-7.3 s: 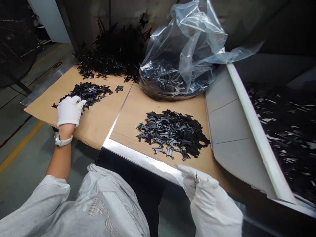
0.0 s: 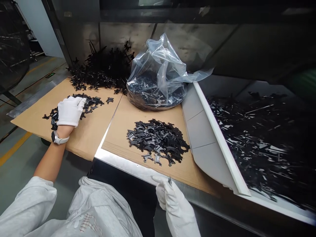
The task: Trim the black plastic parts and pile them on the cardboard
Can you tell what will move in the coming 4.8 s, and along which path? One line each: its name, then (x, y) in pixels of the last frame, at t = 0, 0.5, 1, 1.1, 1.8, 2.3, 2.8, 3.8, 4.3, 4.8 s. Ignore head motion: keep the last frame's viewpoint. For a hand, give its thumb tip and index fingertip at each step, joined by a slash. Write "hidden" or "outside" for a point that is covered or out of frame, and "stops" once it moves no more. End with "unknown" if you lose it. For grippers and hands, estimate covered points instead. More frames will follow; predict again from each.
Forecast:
small trimming knife: (170, 182) (152, 159) (151, 187) (159, 191) (168, 209) (167, 213) (172, 212) (159, 196) (175, 180) (185, 184)
black plastic part: hidden (123, 136) (144, 167) (147, 169) (157, 198) (159, 202) (153, 195) (144, 183) (154, 181) (153, 180)
left hand: (84, 99)/(81, 103) (119, 137)/(118, 145) (148, 166)/(145, 175) (151, 170)/(144, 179) (163, 189)/(148, 207) (163, 195)/(151, 217) unknown
right hand: (163, 182)/(151, 178) (135, 152)/(132, 148) (151, 173)/(144, 160) (149, 187)/(150, 157) (164, 210)/(163, 172) (157, 209)/(151, 178) (165, 214)/(165, 175) (157, 200)/(148, 167) (157, 171)/(149, 167) (155, 168)/(159, 182)

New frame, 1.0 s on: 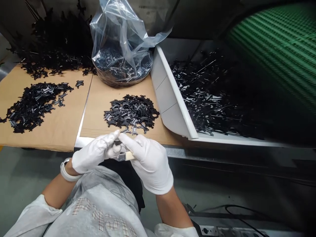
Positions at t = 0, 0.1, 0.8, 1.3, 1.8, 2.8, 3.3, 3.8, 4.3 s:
small trimming knife: (127, 156) (131, 157) (133, 170) (135, 173) (136, 171) (129, 161) (143, 143) (151, 144) (156, 143)
black plastic part: (118, 142) (120, 142) (127, 164) (129, 167) (125, 162) (118, 155) (124, 150) (125, 150) (133, 147)
left hand: (120, 139)/(120, 148) (123, 141)/(119, 152) (128, 155)/(123, 173) (129, 159)/(125, 181) unknown
right hand: (126, 144)/(118, 135) (122, 157)/(121, 131) (132, 171)/(125, 140) (128, 173)/(119, 149) (134, 174)/(128, 142) (128, 165)/(118, 140) (127, 140)/(122, 140) (125, 139)/(132, 150) (137, 138)/(133, 147)

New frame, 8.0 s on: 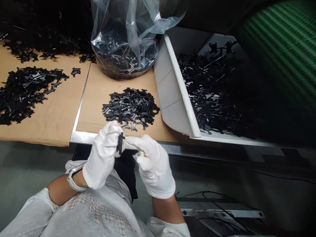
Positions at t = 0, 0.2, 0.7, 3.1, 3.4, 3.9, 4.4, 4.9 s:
small trimming knife: (140, 155) (132, 155) (134, 162) (156, 145) (149, 140) (151, 140) (137, 149) (152, 133)
black plastic part: (120, 143) (125, 152) (128, 158) (119, 152) (121, 149) (130, 140) (126, 146) (115, 133)
left hand: (120, 128)/(117, 145) (125, 134)/(117, 147) (133, 145)/(123, 151) (129, 135)/(117, 155) unknown
right hand: (135, 159)/(122, 141) (129, 159)/(123, 132) (128, 164)/(128, 135) (122, 141)/(124, 139) (121, 141)/(124, 137) (140, 138)/(130, 142) (129, 153)/(122, 149) (143, 133)/(142, 123)

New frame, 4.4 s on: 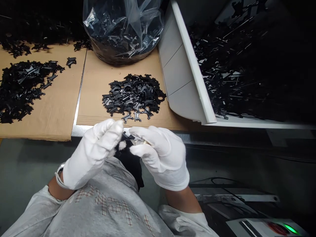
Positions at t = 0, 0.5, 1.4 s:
small trimming knife: (140, 140) (157, 122) (156, 129)
black plastic part: (126, 138) (115, 125) (107, 115)
left hand: (123, 124)/(118, 144) (112, 110)/(106, 114) (28, 92)/(34, 96)
right hand: (131, 145)/(123, 141) (147, 122)/(145, 112) (144, 129)/(142, 125)

